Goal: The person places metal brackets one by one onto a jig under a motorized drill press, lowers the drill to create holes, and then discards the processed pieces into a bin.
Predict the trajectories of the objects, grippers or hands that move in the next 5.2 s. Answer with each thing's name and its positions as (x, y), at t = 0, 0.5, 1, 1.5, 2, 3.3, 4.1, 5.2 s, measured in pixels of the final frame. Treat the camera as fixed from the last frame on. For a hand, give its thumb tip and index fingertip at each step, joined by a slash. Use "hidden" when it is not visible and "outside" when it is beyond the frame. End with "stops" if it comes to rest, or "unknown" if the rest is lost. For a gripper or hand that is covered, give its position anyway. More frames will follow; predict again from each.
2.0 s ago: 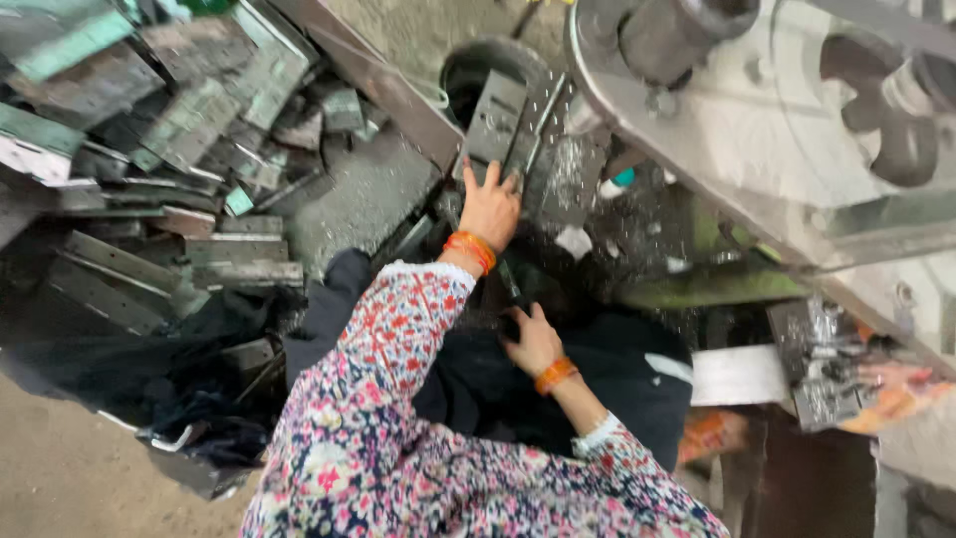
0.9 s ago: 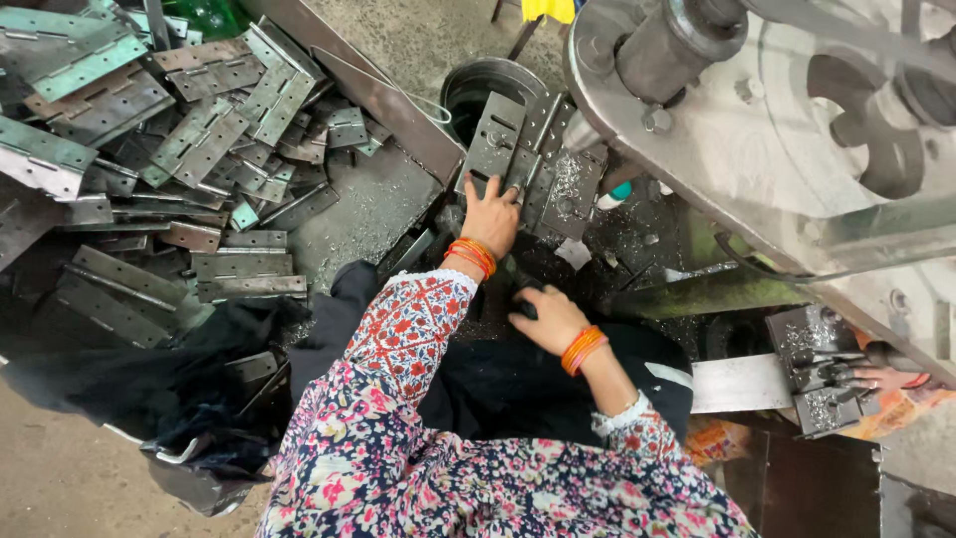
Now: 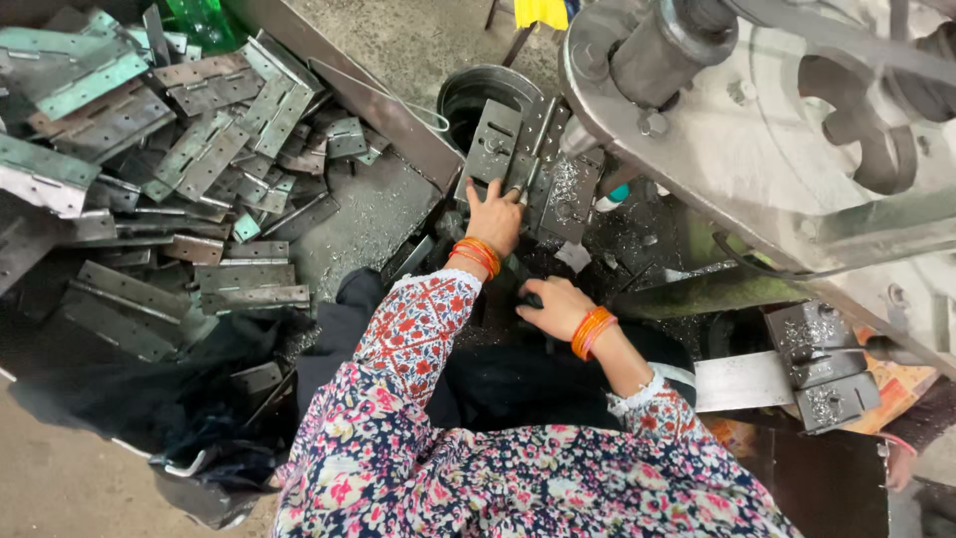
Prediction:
steel hinge with holes: (536, 146) (558, 156) (598, 167) (577, 165) (572, 164) (556, 163) (544, 176) (541, 152)
drill feed lever with black grip: (530, 294) (549, 328) (595, 277) (561, 310) (553, 318) (545, 297) (532, 325) (531, 310)
left hand: (510, 222)/(517, 213) (500, 221)/(509, 205) (505, 215)/(509, 199) (508, 216)/(510, 198) (513, 212)/(512, 198) (508, 220)/(508, 208) (505, 224)/(510, 204) (510, 204)/(512, 184)
right hand: (519, 311)/(522, 296) (518, 357)/(517, 328) (524, 315)/(531, 292) (519, 349)/(521, 321) (516, 360)/(518, 329) (514, 316)/(522, 293) (508, 358)/(513, 328) (510, 335)/(515, 307)

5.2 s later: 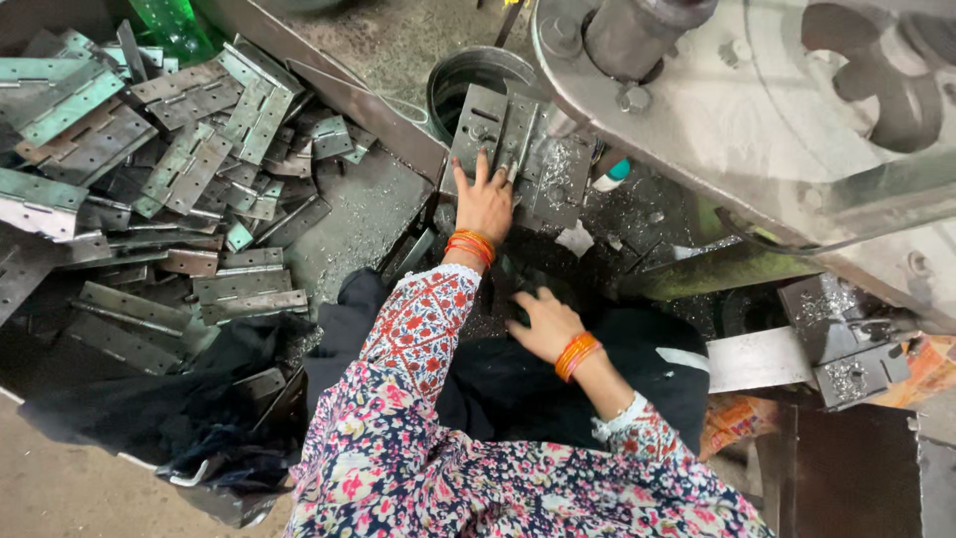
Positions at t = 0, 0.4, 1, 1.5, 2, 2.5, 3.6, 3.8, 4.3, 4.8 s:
steel hinge with holes: (523, 142) (522, 130) (520, 143) (524, 184) (508, 190) (502, 176) stops
drill feed lever with black grip: (524, 302) (517, 328) (526, 302) (531, 295) (536, 318) stops
left hand: (506, 195)/(508, 174) (510, 177)/(506, 159) (503, 190)/(499, 179) (493, 248)/(495, 225) (471, 253)/(478, 212) (443, 246)/(466, 210) (422, 214)/(407, 187) (424, 209)/(408, 180) (419, 205)/(403, 184) (411, 218)/(403, 197)
right hand: (512, 327)/(517, 298) (505, 353)/(511, 324) (512, 329)/(517, 301) (508, 321)/(513, 294) (544, 322)/(530, 304) (487, 420)/(477, 397) (515, 407)/(494, 387) (515, 397)/(492, 377) (499, 342)/(491, 337) (491, 377)/(484, 361)

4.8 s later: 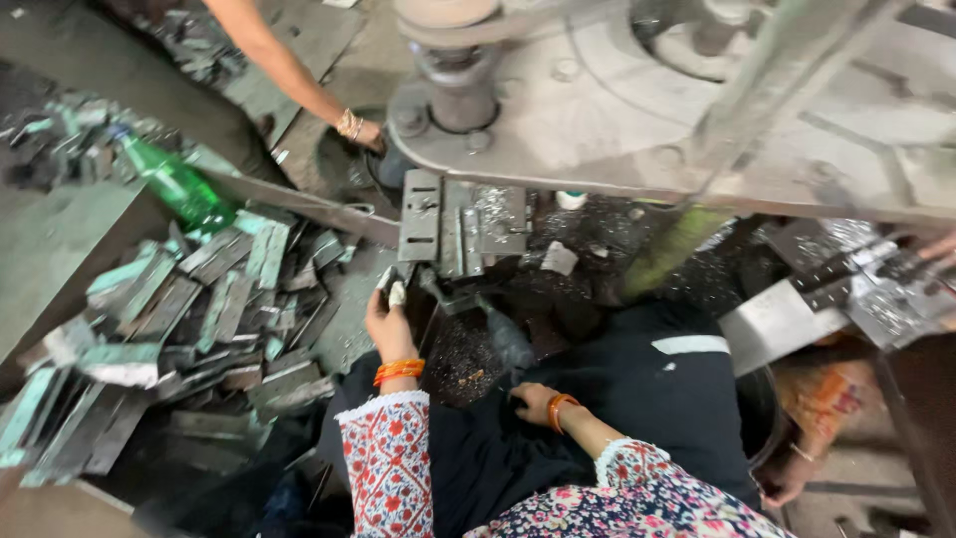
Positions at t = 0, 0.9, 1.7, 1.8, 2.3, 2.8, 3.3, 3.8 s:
right hand: (516, 413)/(508, 399) (512, 436)/(500, 415) stops

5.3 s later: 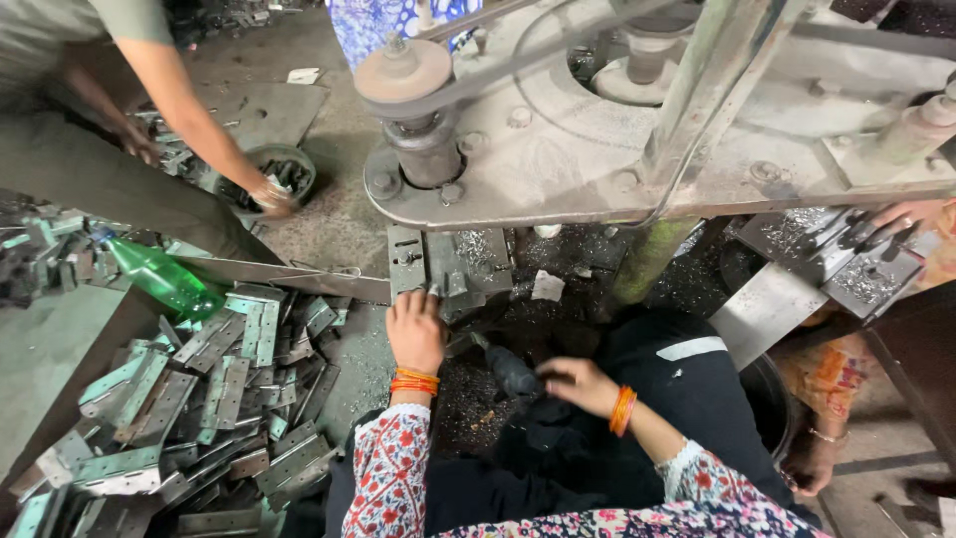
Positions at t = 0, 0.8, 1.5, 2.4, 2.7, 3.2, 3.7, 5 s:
steel hinge with holes: (445, 269) (490, 290) (462, 280) (464, 266) (463, 260) (462, 253) (466, 247) (446, 237)
drill feed lever with black grip: (512, 372) (512, 372) (512, 372) (522, 393) (508, 365) (521, 387) (520, 396) (496, 380)
left hand: (433, 316)/(429, 294) (452, 306)/(452, 294) (474, 340)/(462, 302) (459, 315)/(459, 294) (458, 303)/(457, 291) (460, 297)/(458, 285) (465, 280)/(463, 266) (457, 278)/(455, 266)
right hand: (549, 388)/(539, 374) (525, 300)/(531, 285) (493, 332)/(478, 311) (527, 426)/(519, 399) (512, 395)/(510, 370) (523, 422)/(515, 391) (523, 427)/(517, 398) (504, 402)/(500, 376)

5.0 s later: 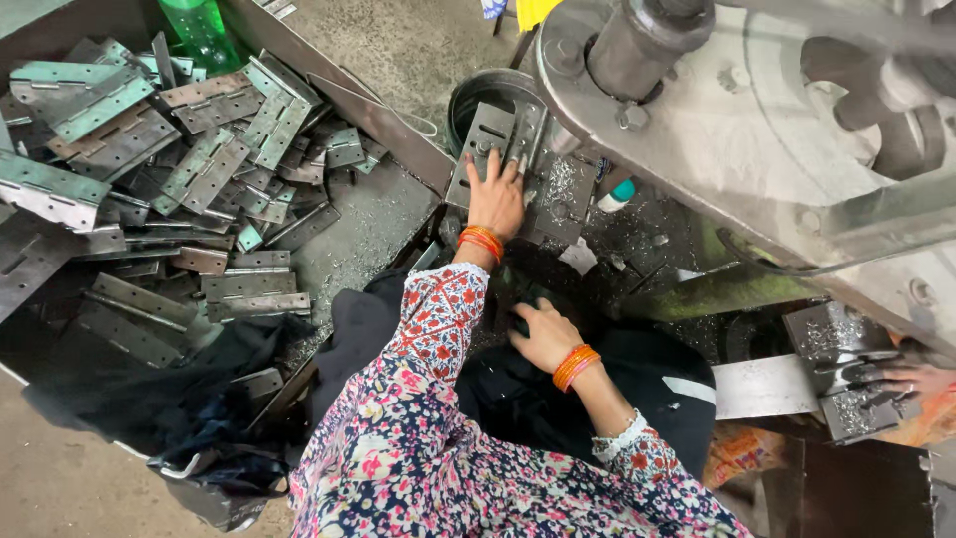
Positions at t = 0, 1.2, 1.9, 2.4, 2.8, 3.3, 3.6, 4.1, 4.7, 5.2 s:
drill feed lever with black grip: (521, 314) (530, 309) (533, 312) stops
small stack of steel hinges: (254, 293) (254, 293) (254, 293) (254, 293) (254, 293) (254, 293) (254, 293) (274, 289) (296, 281) (297, 283)
left hand: (516, 191)/(516, 176) (518, 182)/(499, 161) (295, 322)/(277, 303) (308, 404)/(301, 365) (227, 481)/(185, 450) (342, 436)/(347, 410) (293, 370)/(292, 349) (287, 303)/(286, 280) (312, 249)/(303, 222) (313, 359)/(311, 344)
right hand: (511, 336)/(514, 309) (516, 333)/(520, 307) (518, 321)/(519, 300) stops

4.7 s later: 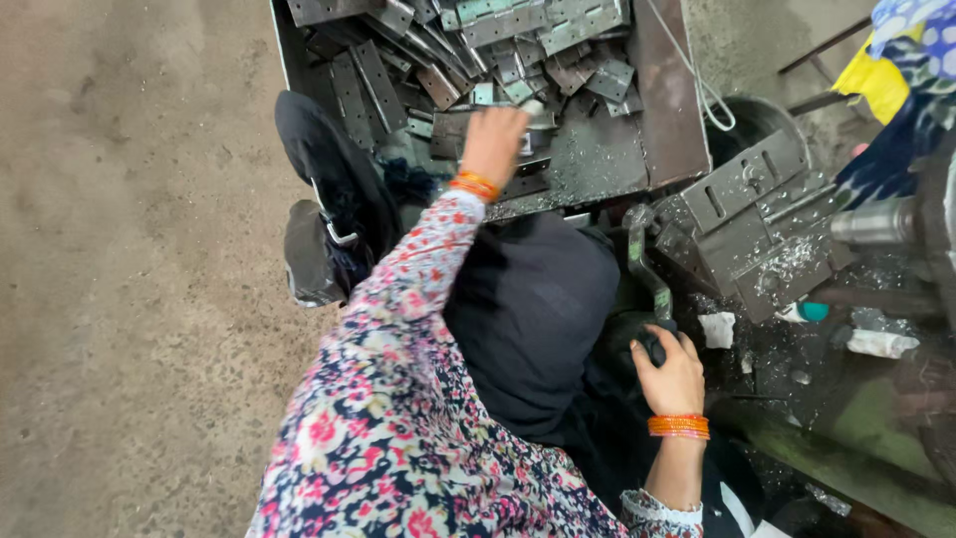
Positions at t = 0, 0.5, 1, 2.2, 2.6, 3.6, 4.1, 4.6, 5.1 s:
steel hinge with holes: (366, 91) (366, 91) (366, 91) (451, 114) (465, 121) (824, 238) (811, 248) (810, 238) (806, 224)
drill feed lever with black grip: (653, 345) (651, 346) (655, 345) (651, 349) (642, 342) (659, 332) (661, 334) (592, 353) (627, 339)
left hand: (510, 140)/(526, 112) (436, 223)/(445, 211) (425, 292)/(434, 268) (459, 141)/(411, 112) (459, 145)/(436, 122) (712, 231)/(742, 206) (681, 279)/(701, 249) (686, 261)/(700, 247) (702, 243)/(697, 236)
right hand: (636, 343)/(650, 326) (634, 341)/(648, 325) (637, 340)/(651, 324) (631, 347)/(645, 332) (625, 342)/(640, 327) (631, 345)/(649, 327) (631, 342)/(651, 325) (566, 361)/(586, 344) (597, 347)/(618, 331)

